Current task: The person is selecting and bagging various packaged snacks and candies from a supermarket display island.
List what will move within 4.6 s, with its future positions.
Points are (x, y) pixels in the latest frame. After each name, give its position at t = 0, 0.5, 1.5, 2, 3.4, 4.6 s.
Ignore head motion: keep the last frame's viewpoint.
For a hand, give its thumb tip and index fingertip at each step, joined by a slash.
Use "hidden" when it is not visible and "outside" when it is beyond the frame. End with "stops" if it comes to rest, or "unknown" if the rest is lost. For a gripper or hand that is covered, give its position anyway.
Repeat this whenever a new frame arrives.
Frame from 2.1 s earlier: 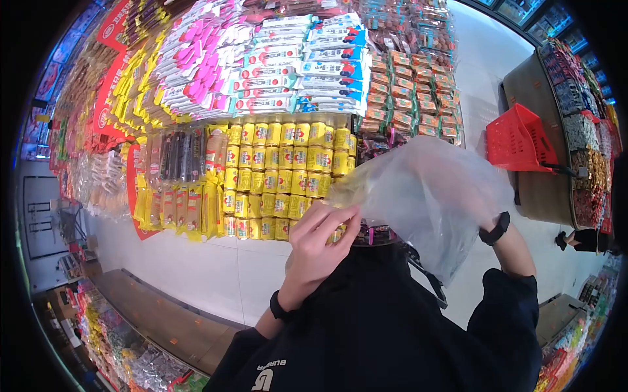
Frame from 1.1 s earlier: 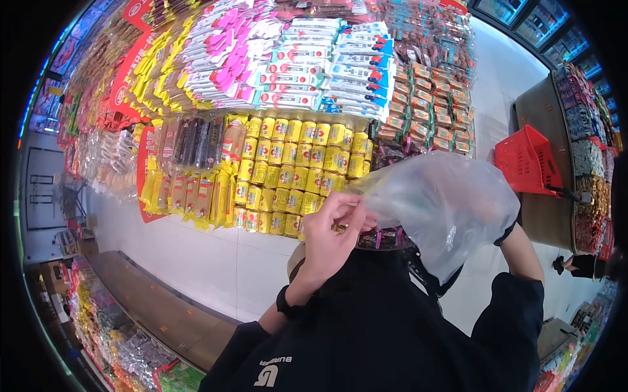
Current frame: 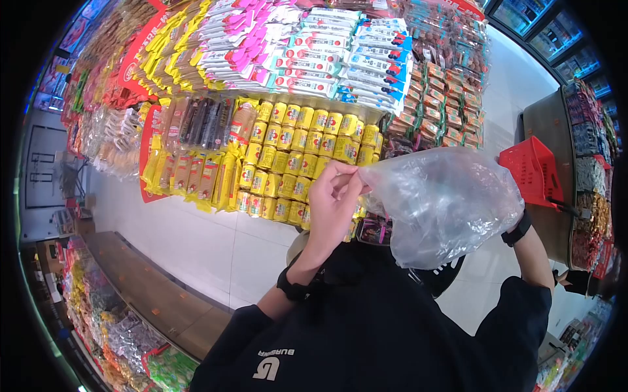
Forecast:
clear plastic bag: (444, 204) (443, 179) (446, 155) stops
small yellow snack roll: hidden (465, 178) (338, 179) (298, 214) (201, 285) (203, 283)
left hand: (359, 175)/(358, 172) (363, 161)/(361, 156) (333, 194)/(322, 166) (264, 226)/(280, 209) (169, 309)/(160, 269) (166, 318)/(181, 284)
right hand: (457, 189)/(447, 160) (485, 185)/(473, 160) (362, 190)/(357, 164) (305, 222)/(304, 198) (193, 324)/(185, 292) (198, 308)/(203, 280)

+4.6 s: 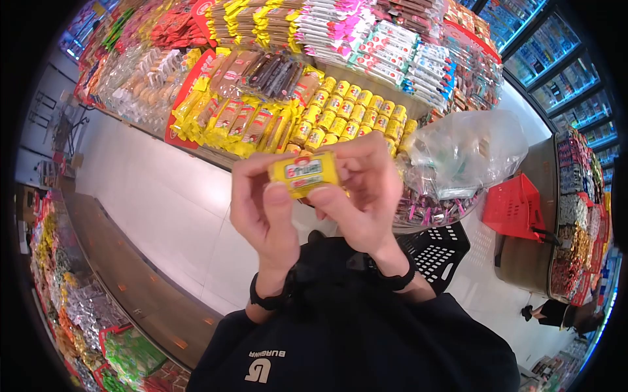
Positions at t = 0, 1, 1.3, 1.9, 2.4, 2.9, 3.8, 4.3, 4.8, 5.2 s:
clear plastic bag: (466, 152) (466, 152) (466, 152) (466, 152) (457, 148) (457, 152) (470, 160) (472, 170) stops
small yellow snack roll: (304, 173) (350, 194) (383, 170) (380, 164) (380, 164) (380, 164) (380, 164) (380, 164) hidden hidden
white and blue snack bar: hidden hidden hidden hidden hidden hidden (499, 152) (418, 172) (337, 184) (327, 187)
left hand: (263, 186)/(282, 163) (344, 199)/(339, 186) (349, 198)/(350, 191) (350, 198)/(352, 192) (341, 205)/(344, 198) (326, 207)/(331, 203) (328, 203)/(332, 198) (343, 204)/(344, 194) (313, 190)/(313, 174) (313, 192)/(304, 173)
right hand: (298, 196)/(323, 158) (351, 207)/(362, 180) (381, 183)/(392, 161) (393, 178)/(398, 167) (460, 146)/(461, 138) (432, 164)/(430, 156) (482, 144)/(487, 141) (427, 164)/(427, 159) (346, 187)/(343, 176) (339, 194)/(336, 181)

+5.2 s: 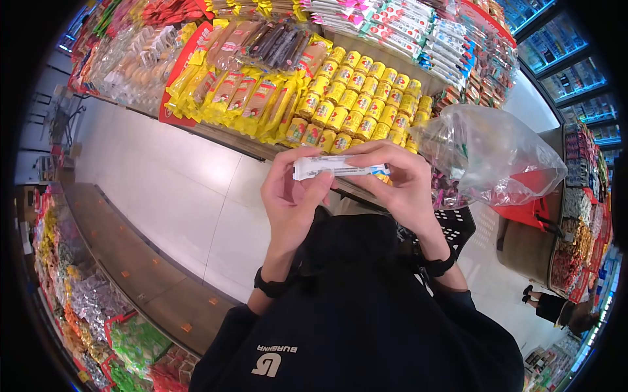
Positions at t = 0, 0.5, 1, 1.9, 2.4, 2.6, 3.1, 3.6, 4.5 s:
white and blue snack bar: (341, 168) (335, 170) (339, 176) (341, 185) (340, 182) (340, 182) (346, 177) (350, 179) (344, 182)
left hand: (325, 174)/(315, 152) (326, 179)/(304, 155) (321, 174)/(309, 160) (343, 196)/(327, 174) (329, 177)/(330, 162) (327, 176)/(327, 159) (339, 177)/(331, 157) (342, 177)/(337, 156) (338, 182)/(330, 160)
right hand: (355, 177)/(352, 161) (345, 181)/(347, 156) (349, 178)/(345, 169) (364, 178)/(358, 176) (365, 174)/(360, 176) (364, 175)/(359, 178) (361, 176)/(363, 172) (360, 185)/(355, 172) (353, 185)/(352, 178)

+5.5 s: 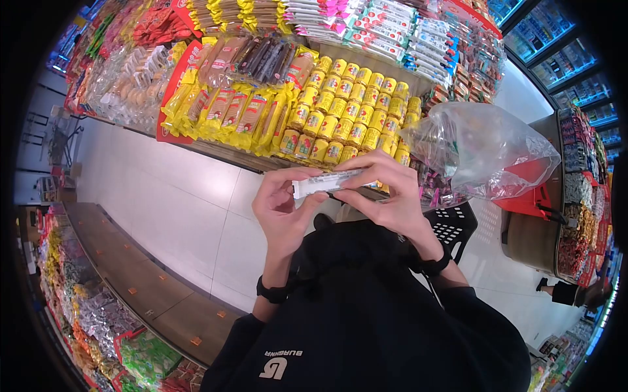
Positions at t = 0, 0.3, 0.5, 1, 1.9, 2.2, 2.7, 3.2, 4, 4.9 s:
white and blue snack bar: (335, 181) (336, 176) (334, 179) (334, 185) (333, 181) (333, 180) (328, 183) (325, 182) (352, 181) (435, 32)
left hand: (325, 194)/(305, 174) (325, 185)/(299, 159) (323, 186)/(296, 162) (324, 190)/(296, 162) (325, 193)/(302, 171) (320, 189)/(304, 171) (320, 194)/(302, 175) (321, 195)/(301, 172) (334, 190)/(327, 173) (309, 186)/(308, 180)
right hand: (347, 190)/(348, 180) (346, 183)/(352, 159) (344, 187)/(353, 167) (347, 192)/(373, 180) (344, 193)/(360, 165) (345, 189)/(353, 171) (339, 191)/(346, 176) (336, 195)/(349, 186) (367, 191)/(369, 172) (444, 41)/(444, 33)

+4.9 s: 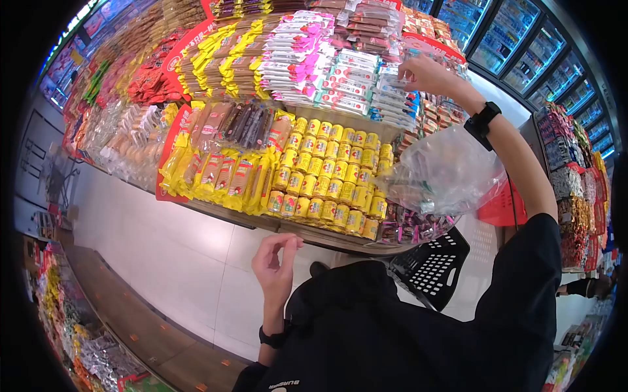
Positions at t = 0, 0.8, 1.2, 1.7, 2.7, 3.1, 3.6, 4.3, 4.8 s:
clear plastic bag: (444, 172) (450, 172) (444, 175) (446, 177) (451, 182) stops
dark brown snack stick in clear wrapper: hidden hidden hidden hidden (315, 229) (316, 247) (315, 228) (314, 231) (318, 234)
left hand: (293, 241)/(292, 236) (309, 237)/(306, 232) (296, 245)/(295, 241) (298, 246)/(296, 241) (311, 245)/(307, 230) (309, 233)/(314, 221) (307, 241)/(301, 227) (294, 235)/(297, 229) (296, 241)/(297, 235)
right hand: (404, 87)/(403, 78) (462, 184)/(453, 176) (419, 169)/(409, 159) (435, 171)/(430, 162) (348, 225)/(348, 215) (316, 260)/(321, 232) (344, 210)/(334, 222) (347, 217)/(337, 232) (349, 226)/(339, 232)

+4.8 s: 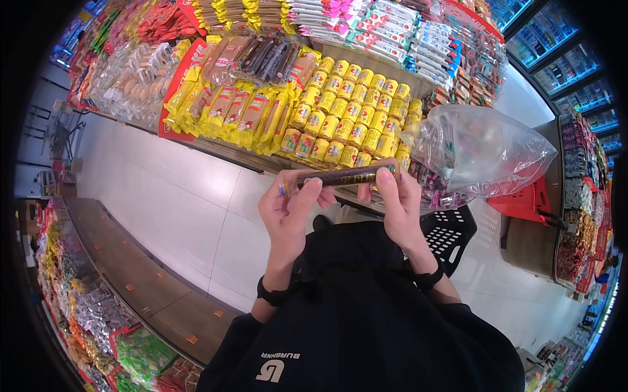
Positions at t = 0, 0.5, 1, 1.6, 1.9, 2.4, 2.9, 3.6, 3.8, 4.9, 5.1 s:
dark brown snack stick in clear wrapper: (341, 176) (345, 178) (352, 181) (386, 141) (394, 129) (395, 128) (362, 107) (271, 54) (266, 50) (279, 58) (278, 58)
left hand: (314, 181)/(316, 175) (318, 186)/(317, 173) (326, 183)/(322, 170) (370, 140)/(365, 128) (384, 133)/(377, 117) (392, 134)/(385, 122) (355, 129)/(351, 106) (246, 98)/(251, 80) (244, 86)/(243, 72) (241, 95)/(249, 79) (238, 94)/(246, 79)
right hand: (380, 171)/(365, 178) (375, 178)/(370, 175) (380, 183)/(379, 166) (418, 144)/(405, 145) (426, 128)/(413, 142) (424, 124)/(413, 137) (375, 95)/(378, 99) (263, 61)/(281, 56) (262, 51)/(281, 47) (275, 63)/(291, 60) (278, 61)/(291, 57)

